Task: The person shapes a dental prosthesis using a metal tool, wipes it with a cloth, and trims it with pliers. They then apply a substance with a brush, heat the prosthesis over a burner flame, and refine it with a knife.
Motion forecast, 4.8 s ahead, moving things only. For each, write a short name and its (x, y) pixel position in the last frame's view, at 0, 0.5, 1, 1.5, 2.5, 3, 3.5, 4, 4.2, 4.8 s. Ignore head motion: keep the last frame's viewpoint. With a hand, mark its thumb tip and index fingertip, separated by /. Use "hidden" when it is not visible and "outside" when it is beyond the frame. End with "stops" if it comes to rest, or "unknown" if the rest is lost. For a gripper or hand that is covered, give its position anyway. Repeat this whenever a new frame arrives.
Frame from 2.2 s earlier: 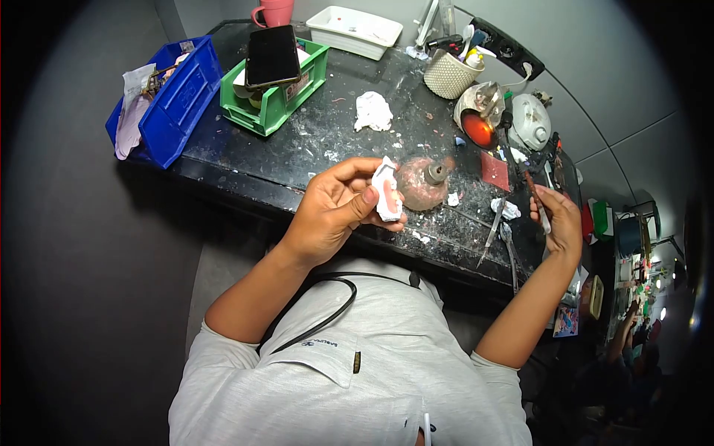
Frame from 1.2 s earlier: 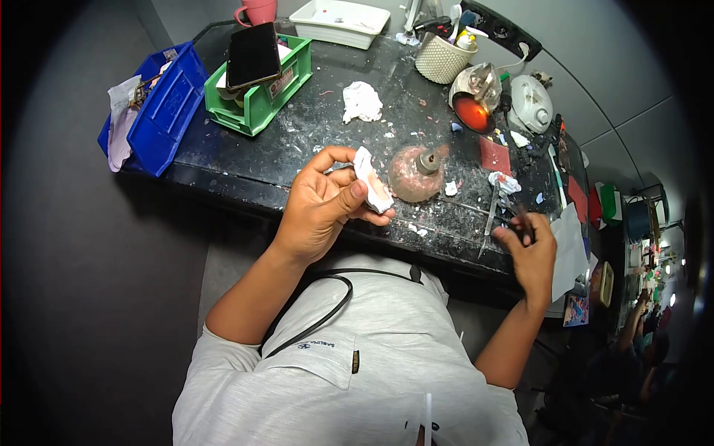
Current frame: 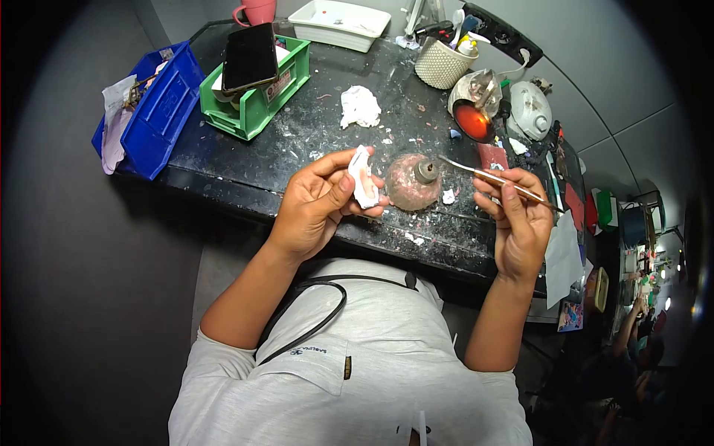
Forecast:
white dental cast with pink wax: (364, 177) (370, 181) (371, 186) (370, 188) stops
wooden-handled wax knife: (505, 184) (505, 186) (506, 187) (506, 187) (457, 214) (455, 210) (509, 185) (509, 185) (511, 186) (457, 210)
left hand: (349, 171)/(367, 151) (356, 178)/(372, 152) (359, 183)/(375, 157) (359, 181)/(378, 160) stops

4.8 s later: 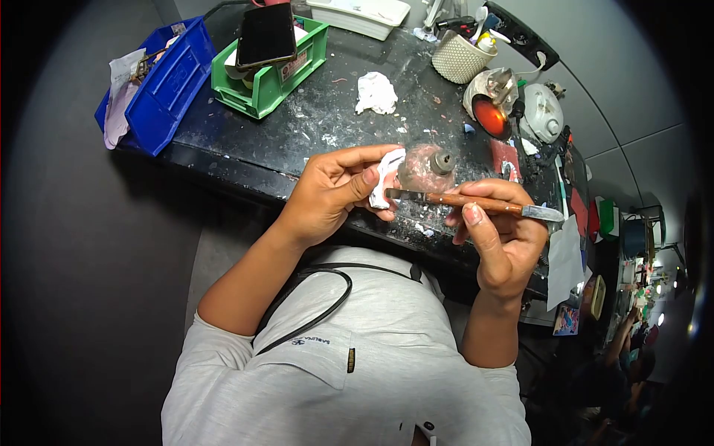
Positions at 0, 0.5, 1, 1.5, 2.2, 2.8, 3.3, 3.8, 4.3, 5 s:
white dental cast with pink wax: (386, 178) (386, 178) (386, 178) (386, 178) (384, 170) (376, 134) (413, 117) (454, 145) (447, 126) (349, 118)
wooden-handled wax knife: (474, 203) (474, 193) (475, 194) (475, 204) (509, 204) (487, 206) (499, 207) stops
left hand: (375, 166)/(399, 150) (377, 167)/(399, 151) (377, 167)/(400, 150) (378, 167)/(399, 148) (373, 166)/(384, 142) (369, 138)/(374, 109) (406, 120)/(406, 101) (451, 144)/(454, 132) (442, 131)/(440, 109) (331, 126)/(334, 123)
right hand: (470, 209)/(471, 189) (466, 201)/(468, 181) (468, 200)/(470, 179) (465, 208)/(469, 188) (516, 192)/(514, 204) (498, 201)/(504, 222) (522, 207)/(523, 224) (525, 213)/(527, 229) (524, 210)/(526, 227) (422, 216)/(464, 178)

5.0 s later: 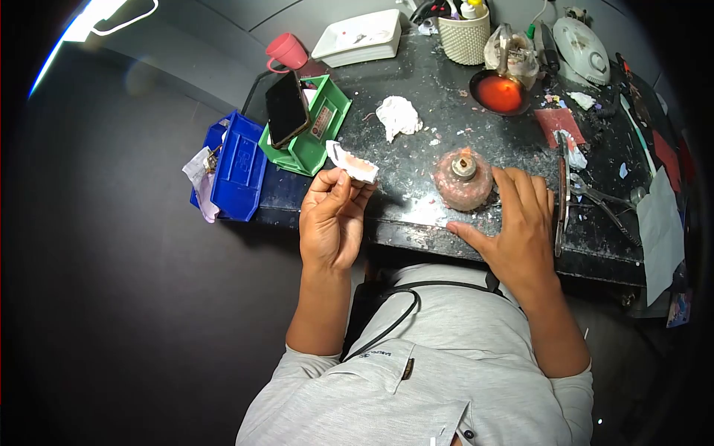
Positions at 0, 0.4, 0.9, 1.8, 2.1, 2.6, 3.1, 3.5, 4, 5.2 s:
white dental cast with pink wax: (353, 164) (358, 162) (385, 173) (368, 173) (349, 170) (372, 182) (380, 189) (393, 186) (391, 199) (428, 261)
wooden-handled wax knife: (562, 195) (562, 195) (562, 195) (562, 195) (562, 195) (562, 195) (562, 195) (562, 195) (572, 198) (526, 209)
round glass spirit burner: (463, 181) (462, 180) (446, 201) (456, 197) (465, 194) stops
thin metal carving tool: (580, 205) (580, 205) (580, 205) (580, 205) (580, 205) (580, 205) (580, 205) (580, 205) (580, 205) (503, 312)
left hand: (339, 177)/(342, 173) (343, 179)/(343, 173) (377, 186)/(363, 179) (350, 187)/(345, 177) (331, 185)/(336, 162) (356, 194)/(361, 164) (361, 198)/(363, 167) (372, 194)/(384, 162) (375, 209)/(385, 169) (424, 279)/(429, 227)
right hand: (462, 227)/(496, 174) (455, 208)/(488, 160) (445, 230)/(470, 169) (449, 225)/(474, 171) (454, 229)/(491, 172) (490, 238)/(522, 195) (502, 232)/(516, 214) (519, 229)/(531, 212) (592, 216)/(600, 203) (452, 285)/(461, 264)

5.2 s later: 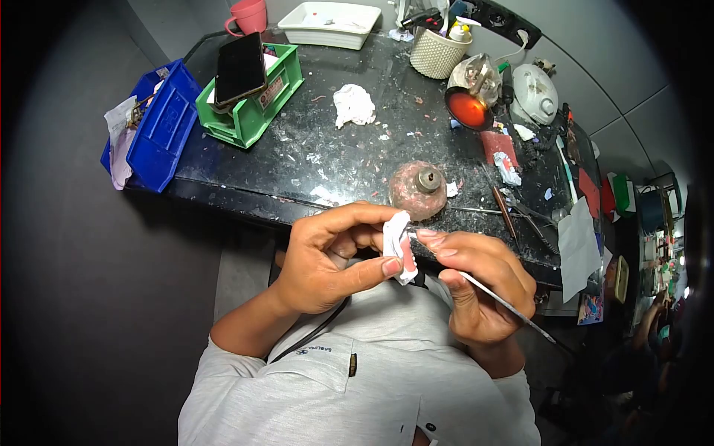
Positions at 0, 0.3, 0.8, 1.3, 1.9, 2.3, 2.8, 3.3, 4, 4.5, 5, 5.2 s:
white dental cast with pink wax: (400, 248) (401, 251) (401, 249) (402, 243) (379, 209) (373, 203) (370, 198) (381, 207) (392, 228) stops
wooden-handled wax knife: (503, 210) (503, 210) (503, 210) (503, 210) (503, 210) (576, 188) (543, 154) (523, 189) (484, 233) (486, 228) (489, 232) (491, 230)
thin metal carving tool: (489, 292) (488, 294) (475, 294) (502, 278) (491, 212) stops
left hand: (396, 265)/(403, 214) (397, 268)/(408, 217) (398, 267)/(409, 217) (396, 260)/(406, 212) (371, 217)/(374, 177) (359, 207)/(370, 178) (354, 202)/(367, 176) (366, 208)/(378, 177) (381, 228)/(395, 192) stops
right hand: (441, 269)/(452, 249) (429, 269)/(436, 253) (425, 264)/(429, 251) (460, 254)/(461, 245) (506, 210)/(515, 209) (548, 179)/(556, 170) (527, 151)/(538, 140) (510, 187)/(518, 172) (470, 238)/(483, 219) (468, 235)/(481, 216) (473, 237)/(486, 216) (474, 235)/(487, 216)

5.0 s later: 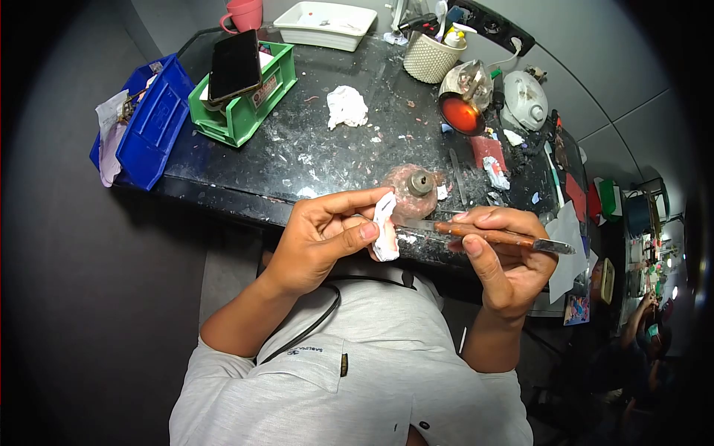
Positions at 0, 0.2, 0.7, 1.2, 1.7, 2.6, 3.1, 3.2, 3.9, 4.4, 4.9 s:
white dental cast with pink wax: (386, 227) (386, 228) (386, 229) (387, 229) (385, 228) (393, 297) (395, 300) (384, 267) (338, 176) (338, 167) (355, 177)
wooden-handled wax knife: (485, 234) (487, 233) (479, 233) (481, 237) (485, 235) (529, 222) (535, 222) (535, 223) (516, 221) stops
round glass spirit burner: (412, 191) (412, 191) (412, 191) (412, 191) (412, 191) (412, 191) (412, 191) (412, 191) (412, 191) (415, 197) (405, 213)
left hand: (374, 227)/(386, 191) (375, 228)/(387, 192) (377, 229)/(388, 192) (377, 230)/(389, 193) (376, 230)/(388, 193) (376, 305)/(408, 243) (376, 311)/(403, 246) (360, 276)/(391, 218) (320, 170)/(338, 154) (321, 160)/(333, 143) (339, 168)/(347, 149)
right hand: (467, 239)/(480, 219) (468, 237)/(480, 218) (460, 238)/(473, 221) (460, 241)/(473, 223) (463, 242)/(479, 223) (532, 221)/(536, 210) (544, 219)/(543, 214) (543, 215)/(538, 217) (419, 227)/(454, 186) (400, 225)/(442, 179) (393, 245)/(427, 186)

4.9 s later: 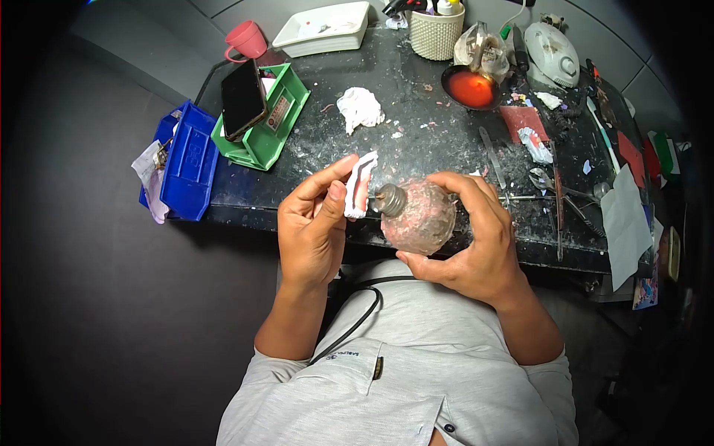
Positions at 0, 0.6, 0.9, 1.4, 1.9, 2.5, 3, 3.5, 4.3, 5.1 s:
white dental cast with pink wax: (360, 185) (359, 189) (356, 190) (359, 194) (348, 183) (343, 174) (342, 179) (350, 204) (393, 241) (403, 232)
round glass spirit burner: (417, 215) (412, 212) (425, 203) (415, 210) (438, 195) (447, 192) (435, 186) stops
left hand: (338, 182)/(350, 158) (336, 188)/(350, 162) (328, 184)/(352, 163) (333, 190)/(359, 165) (329, 190)/(346, 159) (329, 183)/(319, 153) (320, 186)/(325, 150) (348, 236)/(377, 182) (353, 241)/(406, 211) (380, 244)/(393, 212)
right hand: (414, 249)/(439, 181) (409, 248)/(432, 179) (417, 238)/(445, 172) (411, 246)/(437, 177) (429, 231)/(458, 168) (432, 225)/(466, 167) (420, 224)/(464, 165) (450, 249)/(472, 225) (419, 259)/(425, 236) (424, 258)/(438, 228)

